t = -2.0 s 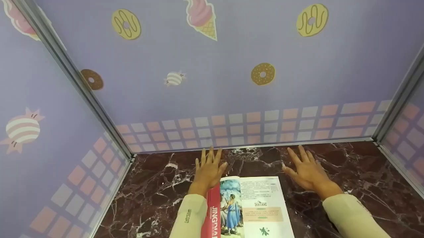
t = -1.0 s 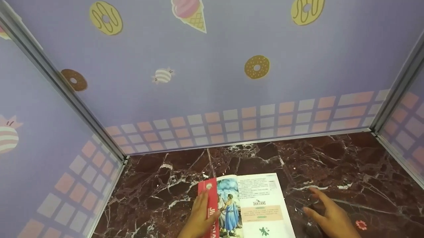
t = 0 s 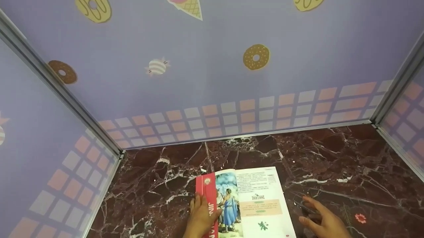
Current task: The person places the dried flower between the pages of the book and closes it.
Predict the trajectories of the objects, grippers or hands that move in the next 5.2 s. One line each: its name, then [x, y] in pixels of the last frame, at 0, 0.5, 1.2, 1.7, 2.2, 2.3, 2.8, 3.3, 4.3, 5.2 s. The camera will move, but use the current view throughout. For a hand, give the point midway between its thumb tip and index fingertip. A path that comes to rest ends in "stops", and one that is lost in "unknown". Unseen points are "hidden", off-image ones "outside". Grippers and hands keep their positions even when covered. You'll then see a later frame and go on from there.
slender dried green sprig: hidden hidden hidden hidden hidden hidden [316, 207] [314, 206] [308, 203] [290, 199]
right hand: [298, 204] [303, 208] [315, 203] [319, 202] [316, 205] [315, 205] [314, 209] [314, 209] [307, 203] [289, 201]

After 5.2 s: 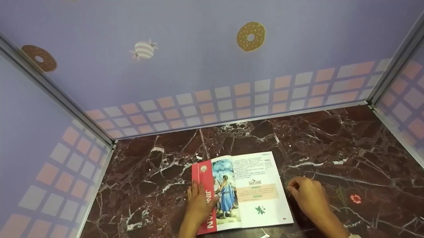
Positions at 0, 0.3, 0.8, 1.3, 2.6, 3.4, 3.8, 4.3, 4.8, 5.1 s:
slender dried green sprig: [287, 183] [278, 182] [266, 182] [260, 183] [255, 184] stops
right hand: [286, 186] [279, 186] [267, 189] [260, 190] [255, 191] [257, 191] [257, 192] [258, 192] [260, 190] [273, 183]

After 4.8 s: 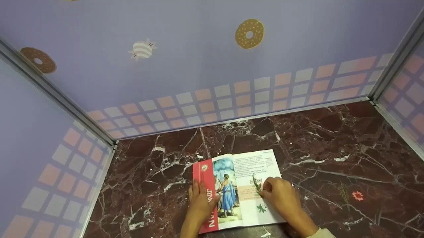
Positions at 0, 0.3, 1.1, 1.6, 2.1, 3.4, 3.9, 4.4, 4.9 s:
left hand: [209, 185] [209, 185] [209, 185] [209, 185] [209, 185] [209, 185] [206, 186] [200, 182] [195, 179]
right hand: [261, 188] [274, 181] [280, 183] [279, 184] [279, 183] [246, 183] [223, 197] [217, 214] [218, 220]

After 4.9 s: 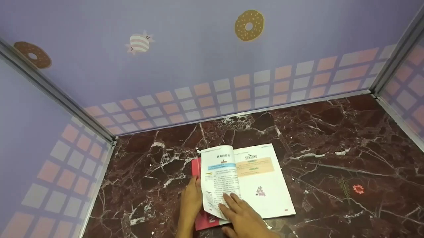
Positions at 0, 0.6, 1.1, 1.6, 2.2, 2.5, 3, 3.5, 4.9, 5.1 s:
dried fern-like leafy sprig: [344, 187] [344, 187] [344, 187] [344, 187] [344, 187] [343, 186] [342, 186] [335, 185] [314, 182] [311, 181]
left hand: [195, 174] [207, 177] [214, 183] stops
right hand: [218, 214] [217, 224] [219, 224] [298, 176] [341, 181] [344, 182] [346, 184] [335, 180] [317, 184] [315, 183]

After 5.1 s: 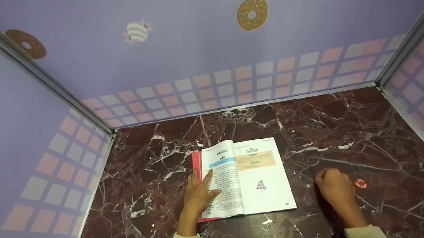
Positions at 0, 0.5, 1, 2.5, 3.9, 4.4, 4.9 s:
dried fern-like leafy sprig: [313, 175] [294, 174] [266, 172] [261, 173] [257, 173] stops
right hand: [317, 177] [296, 174] [270, 176] [265, 176] [281, 171] stops

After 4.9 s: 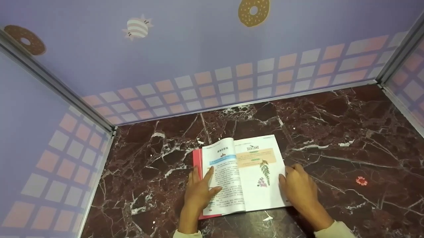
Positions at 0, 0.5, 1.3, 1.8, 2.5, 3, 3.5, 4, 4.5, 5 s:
right hand: [281, 169] [280, 167] [268, 166] [248, 167] [223, 190] [223, 197] [222, 201] [223, 209] [253, 182] [355, 172]

